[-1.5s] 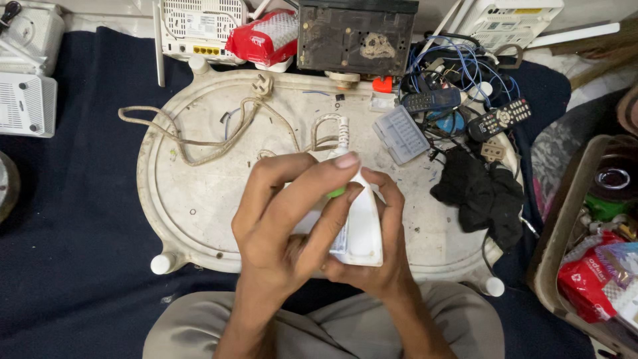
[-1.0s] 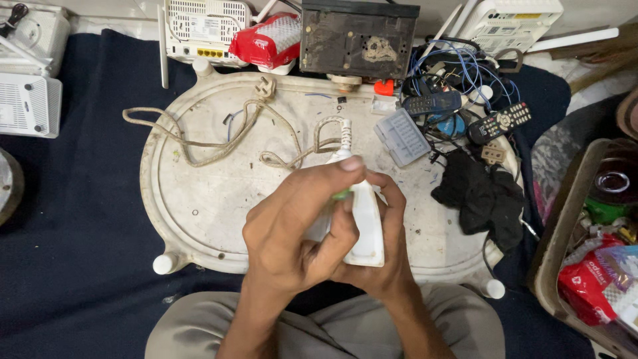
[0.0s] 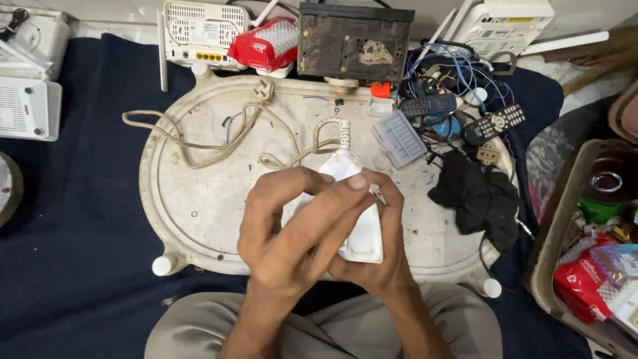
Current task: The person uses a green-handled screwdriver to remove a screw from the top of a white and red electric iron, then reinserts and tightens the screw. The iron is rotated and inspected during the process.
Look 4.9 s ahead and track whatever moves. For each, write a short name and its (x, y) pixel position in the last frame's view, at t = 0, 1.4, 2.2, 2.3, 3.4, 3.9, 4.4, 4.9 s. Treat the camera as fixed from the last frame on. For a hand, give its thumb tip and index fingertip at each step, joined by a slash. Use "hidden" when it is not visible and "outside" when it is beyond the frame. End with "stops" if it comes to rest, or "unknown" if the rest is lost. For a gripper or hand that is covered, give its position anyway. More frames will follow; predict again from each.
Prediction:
white and red electric iron: (349, 217) (351, 216) (343, 218) (348, 221) (350, 220) (340, 217) (345, 219) (335, 212)
green-handled screwdriver: hidden (325, 173) hidden hidden hidden hidden (350, 211) (356, 200)
left hand: (365, 196)/(350, 177) (338, 188)/(336, 153) (366, 212)/(364, 188) (352, 199)/(346, 171) (355, 205)/(353, 178) (357, 210)/(360, 190) (369, 203)/(356, 179) (372, 211)/(368, 184)
right hand: (321, 259)/(372, 173) (330, 256)/(378, 174) (314, 261)/(373, 188) (318, 259)/(374, 179) (315, 256)/(379, 175) (314, 262)/(370, 190) (314, 264)/(374, 182) (327, 246)/(372, 186)

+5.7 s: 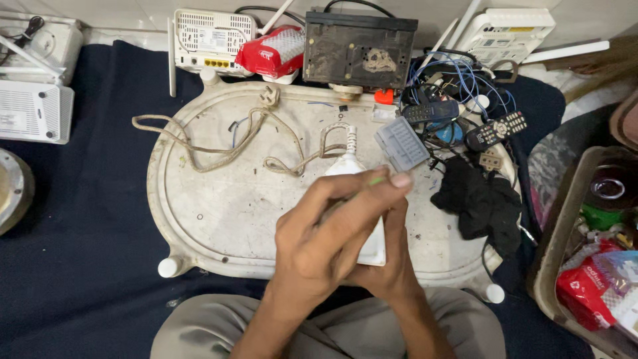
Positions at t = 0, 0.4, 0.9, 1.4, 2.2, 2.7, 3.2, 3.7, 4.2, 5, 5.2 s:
white and red electric iron: (349, 217) (355, 221) (357, 221) (356, 217) (363, 216) (335, 213) (346, 202) (326, 217) (341, 228) (327, 211) (319, 217)
green-handled screwdriver: (376, 182) (360, 187) (341, 194) (370, 196) (365, 189) (372, 197) (379, 204) (332, 208) (346, 215) (370, 225) (352, 223)
left hand: (382, 203)/(399, 174) (370, 188)/(363, 163) (366, 184)/(345, 162) (378, 194)/(380, 167) (369, 200)/(371, 160) (393, 210)/(378, 181) (383, 214)/(375, 181) (349, 204)/(354, 197) (336, 197)/(343, 237) (396, 221)/(388, 201) (372, 212)/(374, 218)
right hand: (322, 255)/(384, 187) (325, 256)/(384, 180) (325, 251)/(381, 180) (325, 260)/(388, 180) (339, 248)/(389, 175) (332, 254)/(388, 192) (338, 253)/(390, 184) (347, 226)/(351, 196) (331, 275)/(370, 193) (367, 226)/(371, 188) (361, 221)/(352, 207)

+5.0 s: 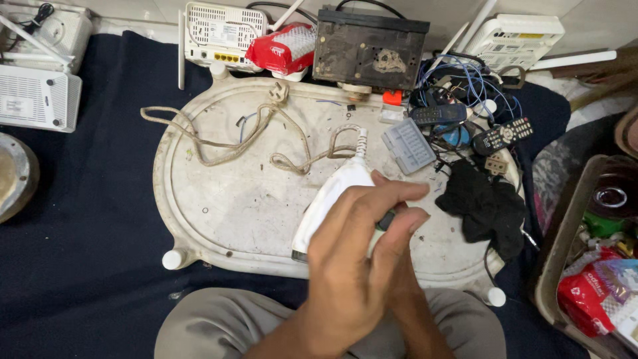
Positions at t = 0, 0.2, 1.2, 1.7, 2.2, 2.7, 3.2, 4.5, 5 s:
white and red electric iron: (334, 207) (327, 213) (350, 223) (343, 226) (350, 228) (327, 215) (325, 216) (357, 226) (315, 210)
green-handled screwdriver: (385, 220) (366, 218) (354, 200) (327, 203) (345, 207) (365, 210) hidden hidden (360, 203)
left hand: (410, 217)/(404, 197) (387, 208)/(388, 214) (381, 196)/(373, 182) (345, 202)/(357, 207) (352, 210)/(362, 222) (384, 204)/(385, 204) (351, 197)/(370, 219) (340, 176)/(361, 220) (386, 195)/(378, 186)
right hand: (374, 223)/(378, 186) (368, 218)/(360, 205) (340, 254)/(375, 190) (340, 252)/(371, 192) (338, 267)/(377, 187) (349, 232)/(361, 194) (330, 246)/(359, 196) (359, 256)/(369, 183) (366, 221)/(352, 199)

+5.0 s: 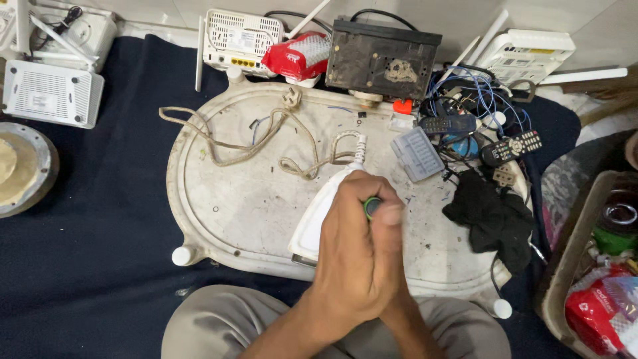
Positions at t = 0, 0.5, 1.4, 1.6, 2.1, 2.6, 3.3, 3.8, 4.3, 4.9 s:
white and red electric iron: (324, 214) (336, 226) (362, 239) (368, 257) (371, 223) (333, 218) (371, 218) (384, 207) (391, 196) (387, 189)
green-handled screwdriver: (371, 207) (349, 217) (361, 232) (353, 228) (340, 205) hidden hidden (271, 189) (330, 214) (325, 205)
left hand: (397, 200)/(389, 192) (372, 195)/(373, 207) (389, 215)/(381, 240) (382, 221)/(370, 241) (360, 197)/(363, 194) (370, 203)/(373, 209) (301, 183)/(320, 212) (318, 179)/(301, 177) (347, 237)/(344, 194) (355, 232)/(351, 174)
right hand: (374, 227)/(360, 205) (343, 281)/(377, 211) (375, 278)/(374, 214) (374, 279)/(365, 223) (367, 248)/(388, 176) (346, 237)/(382, 188) (377, 245)/(397, 178) (399, 227)/(417, 164) (415, 214)/(428, 162) (368, 248)/(425, 167)

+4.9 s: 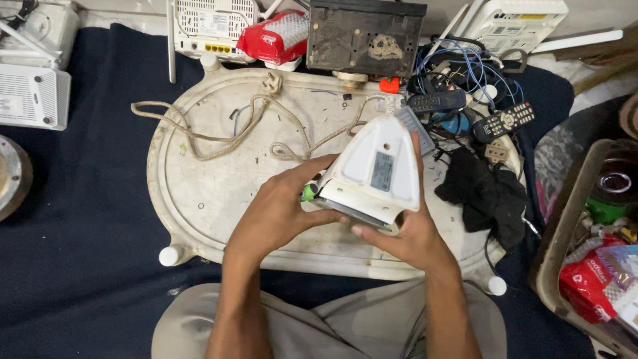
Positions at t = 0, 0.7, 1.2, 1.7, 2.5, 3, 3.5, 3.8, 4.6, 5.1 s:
white and red electric iron: (373, 172) (382, 168) (385, 170) (388, 168) (356, 169) (345, 194) (327, 183) (329, 174) (347, 201) (344, 205)
green-handled screwdriver: (309, 192) (311, 190) (320, 188) (325, 192) (298, 180) (291, 181) (288, 173) (288, 170) (301, 191) (292, 184)
left hand: (342, 218)/(335, 158) (336, 210)/(342, 154) (337, 213)/(345, 162) (340, 217)/(357, 160) (317, 184)/(295, 159) (315, 164)/(295, 176) (326, 181)/(295, 144) (325, 187)/(301, 136) (326, 215)/(338, 152) (324, 184)/(330, 171)
right hand: (356, 233)/(412, 146) (365, 221)/(369, 198) (367, 216)/(388, 171) (379, 225)/(434, 148) (376, 208)/(395, 151) (367, 211)/(370, 186) (333, 255)/(346, 197) (349, 268)/(344, 213) (353, 228)/(383, 162) (398, 195)/(392, 151)

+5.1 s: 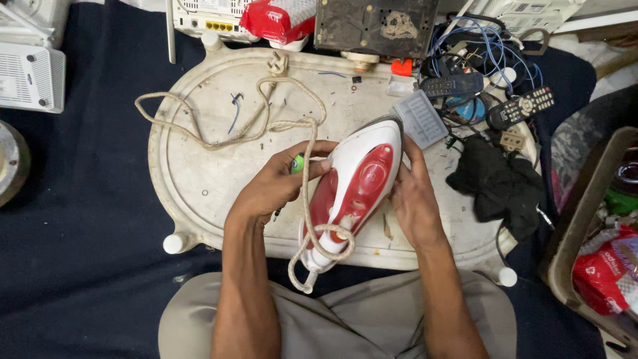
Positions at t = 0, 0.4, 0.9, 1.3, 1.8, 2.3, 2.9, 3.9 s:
white and red electric iron: (351, 189) (354, 191) (355, 190) (357, 186) (360, 181) (362, 184) (363, 183) (356, 186)
green-handled screwdriver: (296, 167) (299, 166) (304, 161) (282, 153) (357, 166) (336, 162) (329, 163) (327, 171)
left hand: (330, 167)/(336, 153) (332, 163)/(341, 154) (332, 159)/(339, 150) (292, 147)/(290, 141) (385, 175)/(364, 141) (371, 163)/(338, 149) (367, 157)/(336, 144) (365, 173)/(342, 145)
right hand: (409, 179)/(402, 132) (415, 165)/(405, 138) (359, 224)/(407, 136) (368, 200)/(404, 135) (357, 199)/(404, 137) (353, 202)/(400, 139) (352, 199)/(404, 142) (364, 218)/(402, 132)

